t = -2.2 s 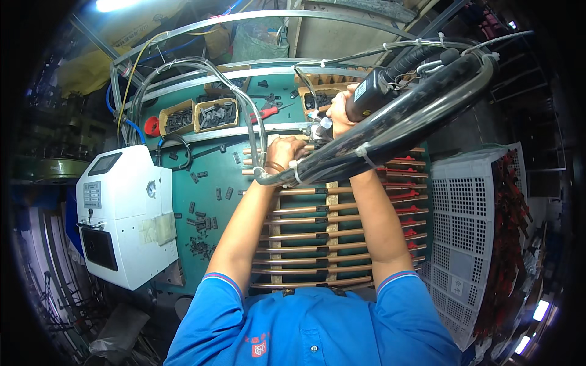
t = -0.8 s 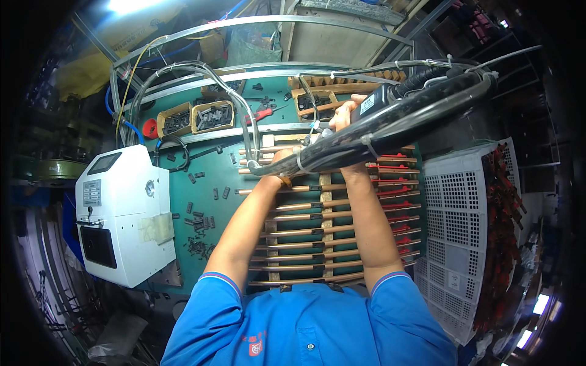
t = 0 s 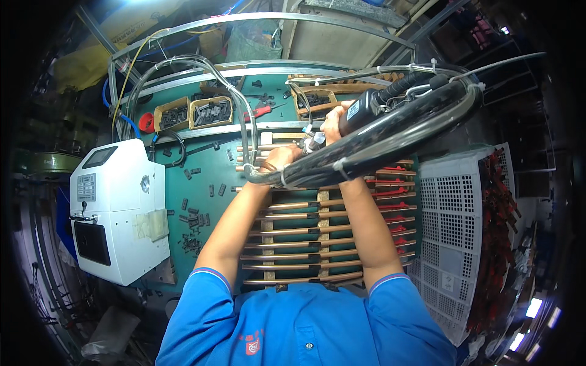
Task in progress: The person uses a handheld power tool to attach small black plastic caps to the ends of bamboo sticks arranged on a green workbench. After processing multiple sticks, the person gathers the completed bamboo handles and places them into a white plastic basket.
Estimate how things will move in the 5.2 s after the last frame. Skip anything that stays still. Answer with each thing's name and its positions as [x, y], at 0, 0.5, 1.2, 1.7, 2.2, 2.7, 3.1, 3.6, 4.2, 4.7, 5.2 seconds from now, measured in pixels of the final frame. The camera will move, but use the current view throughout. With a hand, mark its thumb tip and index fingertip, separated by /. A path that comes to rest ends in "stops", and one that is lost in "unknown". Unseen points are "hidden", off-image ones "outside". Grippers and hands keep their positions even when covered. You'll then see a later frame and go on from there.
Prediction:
black power screwdriver with hoses: [355, 114] [346, 129] [370, 136] [372, 127] [368, 130] [347, 148] [353, 140] [351, 137] [391, 158] [364, 167] [362, 161]
left hand: [300, 159]/[299, 154] [293, 162]/[293, 158] [304, 170]/[305, 163] [300, 171]/[301, 162] [302, 171]/[301, 158] [295, 175]/[296, 167] [299, 168]/[298, 163] [294, 164]/[293, 155] [301, 189]/[305, 180] stops
right hand: [330, 117]/[338, 110] [338, 135]/[333, 121] [356, 120]/[372, 107] [343, 126]/[355, 116] [334, 138]/[345, 123] [334, 159]/[333, 145] [338, 135]/[349, 119] [327, 141]/[338, 126] [370, 147]/[382, 131] [346, 153]/[360, 144] [341, 166]/[353, 152]

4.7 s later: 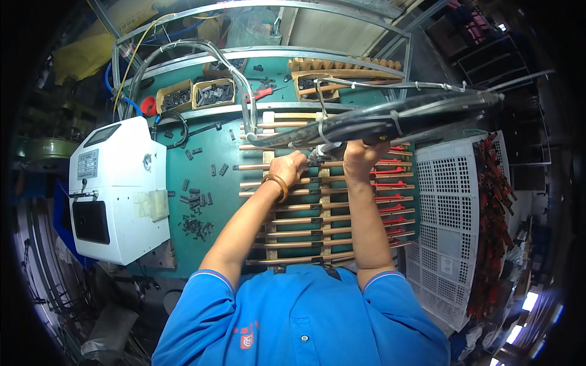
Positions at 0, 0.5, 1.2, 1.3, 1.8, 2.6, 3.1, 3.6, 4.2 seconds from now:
black power screwdriver with hoses: [368, 135] [366, 132] [359, 135] [378, 132] [393, 149] [373, 157] [369, 159] [361, 170] [387, 157]
left hand: [306, 167]/[306, 162] [304, 168]/[304, 160] [298, 165]/[299, 161] [300, 163]/[302, 157] [306, 182]/[309, 176] [306, 182]/[307, 178] [306, 183]/[306, 178] [299, 183]/[300, 178] [302, 180]/[303, 173]
right hand: [351, 122]/[364, 114] [346, 136]/[357, 125] [336, 126]/[348, 119] [360, 121]/[377, 108] [370, 138]/[389, 122] [350, 144]/[368, 133] [352, 149]/[360, 142] [345, 156]/[360, 151] [374, 143]/[389, 130]

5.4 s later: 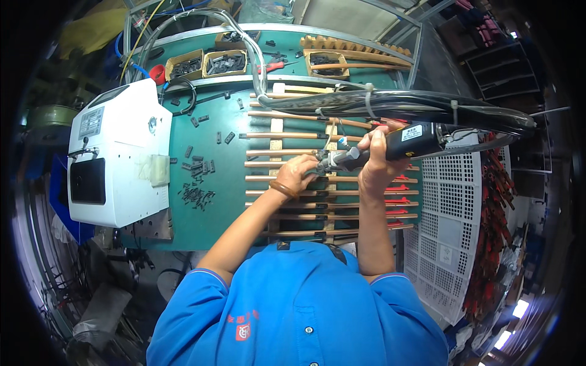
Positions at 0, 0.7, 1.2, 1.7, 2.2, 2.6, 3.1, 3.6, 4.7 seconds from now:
black power screwdriver with hoses: [392, 146] [396, 146] [398, 144] [393, 145] [394, 142] [396, 137] [389, 141] [381, 143] [379, 146]
right hand: [375, 133]/[389, 122] [379, 131]/[392, 121] [379, 132]/[391, 120] [374, 133]/[388, 121] [377, 131]/[393, 114] [381, 125]/[398, 112] [371, 126]/[384, 118] [356, 130]/[375, 116] [356, 131]/[375, 120]

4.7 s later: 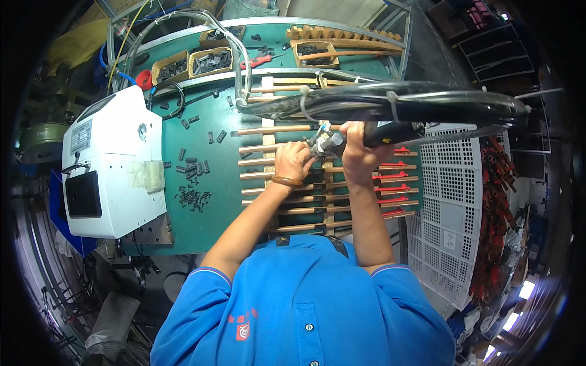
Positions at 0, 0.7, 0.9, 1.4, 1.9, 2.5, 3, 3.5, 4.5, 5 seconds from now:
black power screwdriver with hoses: [374, 134] [367, 141] [355, 145] [363, 158] [365, 139] [361, 134] [374, 117] [368, 132] [336, 130] [420, 120]
left hand: [313, 160]/[309, 156] [292, 161]/[294, 157] [293, 161]/[295, 156] [293, 157]/[295, 154] stops
right hand: [349, 120]/[367, 107] [343, 125]/[355, 121] [338, 123]/[347, 124] [349, 145]/[359, 136] [341, 130]/[354, 122] [336, 130]/[350, 113] [350, 111]/[361, 106] [337, 131]/[351, 123] [310, 136]/[324, 124] [400, 111]/[405, 104]

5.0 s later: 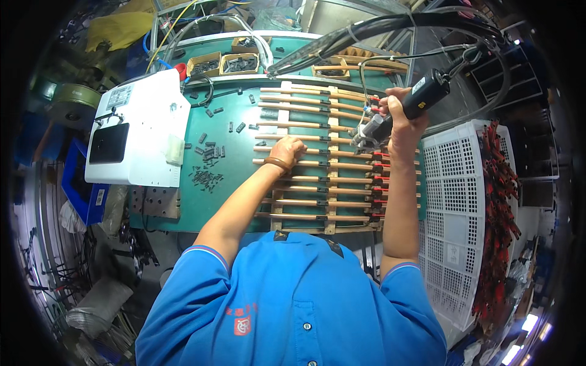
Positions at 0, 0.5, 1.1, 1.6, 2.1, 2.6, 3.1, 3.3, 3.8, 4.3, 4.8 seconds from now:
black power screwdriver with hoses: [408, 105] [398, 122] [390, 134] [397, 135] [396, 133] [391, 134] [383, 134] [384, 134] [383, 142] [383, 137] [384, 130]
left hand: [303, 152]/[304, 149] [318, 168]/[321, 160] [312, 167]/[317, 162] [217, 179]/[219, 175] [216, 177]/[215, 172] [312, 172]/[312, 172] [308, 176]/[310, 174] [306, 176]/[308, 175] [310, 176]/[311, 176] [295, 174]/[298, 169] [298, 176]/[302, 173]
right hand: [391, 99]/[394, 93] [378, 113]/[388, 99] [373, 120]/[384, 112] [383, 122]/[391, 113] [380, 122]/[390, 114] [374, 124]/[382, 115] [365, 123]/[374, 112] [365, 124]/[374, 114] [362, 129]/[373, 117] [365, 127]/[376, 112] [367, 121]/[379, 102]

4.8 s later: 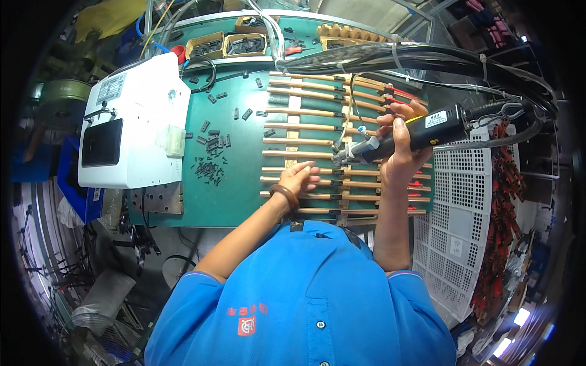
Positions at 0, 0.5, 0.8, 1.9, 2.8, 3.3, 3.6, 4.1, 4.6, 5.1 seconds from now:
black power screwdriver with hoses: [415, 134] [415, 136] [414, 139] [412, 142] [418, 133] [405, 134] [402, 134] [400, 135] [392, 138] [415, 130]
left hand: [309, 167]/[312, 163] [324, 160]/[325, 161] [323, 163]/[322, 162] [318, 170]/[324, 172] [328, 161]/[329, 151] [329, 160]/[330, 152] [330, 160]/[330, 152] [320, 159]/[322, 154] stops
right hand: [397, 121]/[411, 102] [398, 128]/[409, 108] [396, 129]/[407, 109] [392, 134]/[406, 112] [404, 120]/[419, 106] [390, 122]/[407, 109] [385, 122]/[401, 110] [378, 123]/[400, 109] [367, 125]/[386, 116] [402, 115]/[420, 104]

